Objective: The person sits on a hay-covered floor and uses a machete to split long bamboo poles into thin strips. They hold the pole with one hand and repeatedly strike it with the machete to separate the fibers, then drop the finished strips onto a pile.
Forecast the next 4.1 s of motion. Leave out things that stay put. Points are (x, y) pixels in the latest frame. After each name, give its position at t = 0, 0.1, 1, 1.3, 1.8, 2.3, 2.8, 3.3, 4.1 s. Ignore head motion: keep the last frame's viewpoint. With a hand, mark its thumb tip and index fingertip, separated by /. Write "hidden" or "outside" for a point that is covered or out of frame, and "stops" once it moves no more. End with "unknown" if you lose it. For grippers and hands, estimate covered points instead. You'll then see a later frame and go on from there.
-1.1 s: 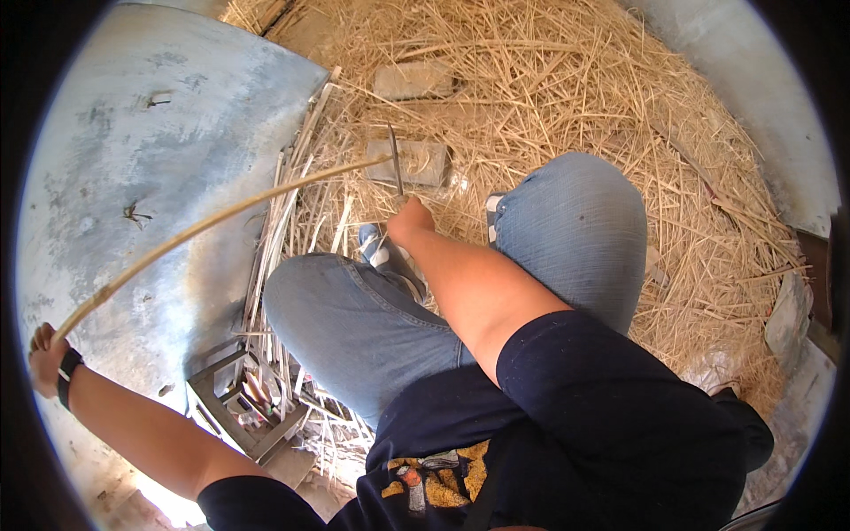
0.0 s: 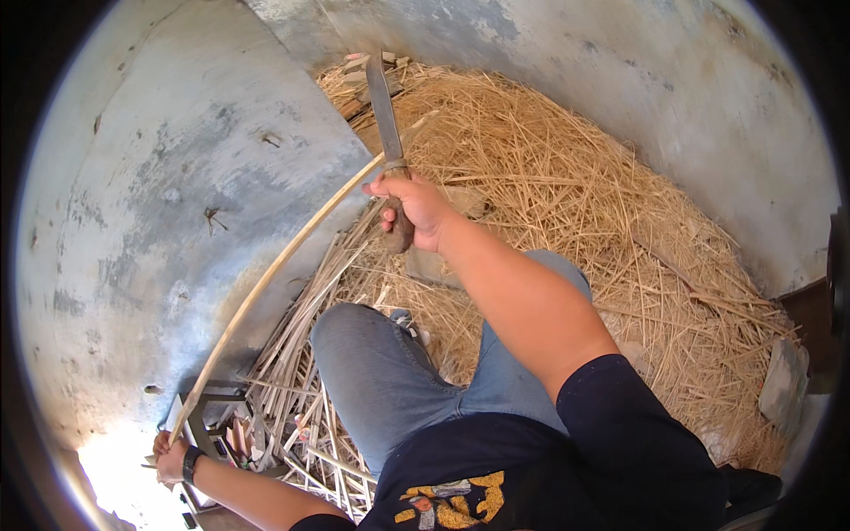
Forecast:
long pale bamboo strip: (282, 259) (343, 237) (443, 177) (442, 183) (403, 209) (311, 248) (308, 262) (323, 258) (315, 264)
machete with wooden handle: (389, 139) (445, 131) (481, 102) (460, 106) (453, 110) (376, 202) (395, 151) (394, 208) (377, 186)
left hand: (176, 435)/(186, 422) (204, 401)/(215, 389) (391, 222)/(379, 210) (373, 256)/(362, 260) (337, 275)/(333, 287) (271, 347)/(275, 363) (264, 366)/(270, 381) (277, 350)/(280, 367) (286, 339)/(287, 355)
right hand: (406, 178)/(414, 173) (437, 171)/(445, 166) (459, 147)/(468, 141) (443, 155)/(451, 149) (442, 167)/(447, 157) (451, 206)/(441, 193) (456, 187)/(460, 176) (455, 208)/(447, 197) (441, 207)/(437, 192)

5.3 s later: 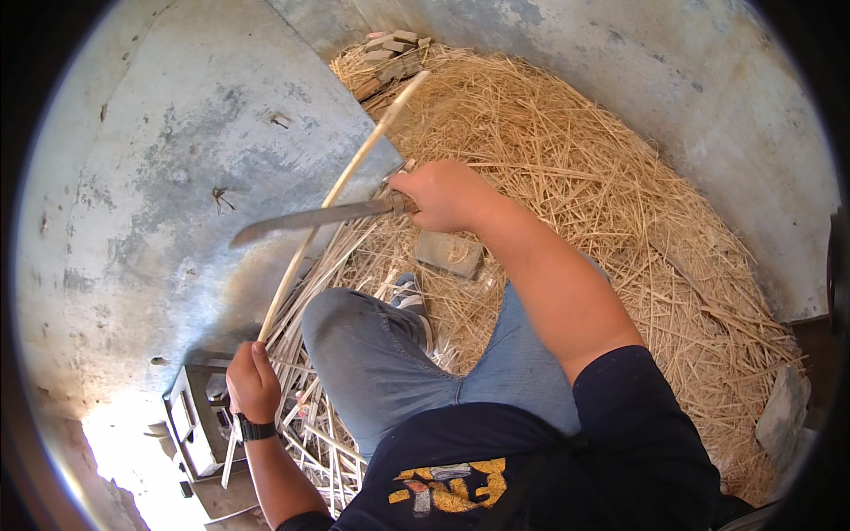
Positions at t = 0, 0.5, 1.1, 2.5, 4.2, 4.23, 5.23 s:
long pale bamboo strip: (305, 242) (250, 225) (304, 228) (289, 237) (295, 243) (296, 244) (288, 242)
machete with wooden handle: (345, 212) (432, 154) (343, 221) (351, 175) (449, 87) (449, 87) (402, 105)
left hand: (254, 343)/(259, 364) (228, 356)/(240, 372) (259, 337)/(255, 346) (240, 362)/(233, 367) (247, 362)/(247, 364) stops
right hand: (419, 208)/(410, 188) (451, 180)/(457, 160) (421, 209)/(410, 192) (435, 182)/(428, 163) (460, 114)/(459, 135) (460, 114)/(460, 135) (432, 138)/(437, 154)

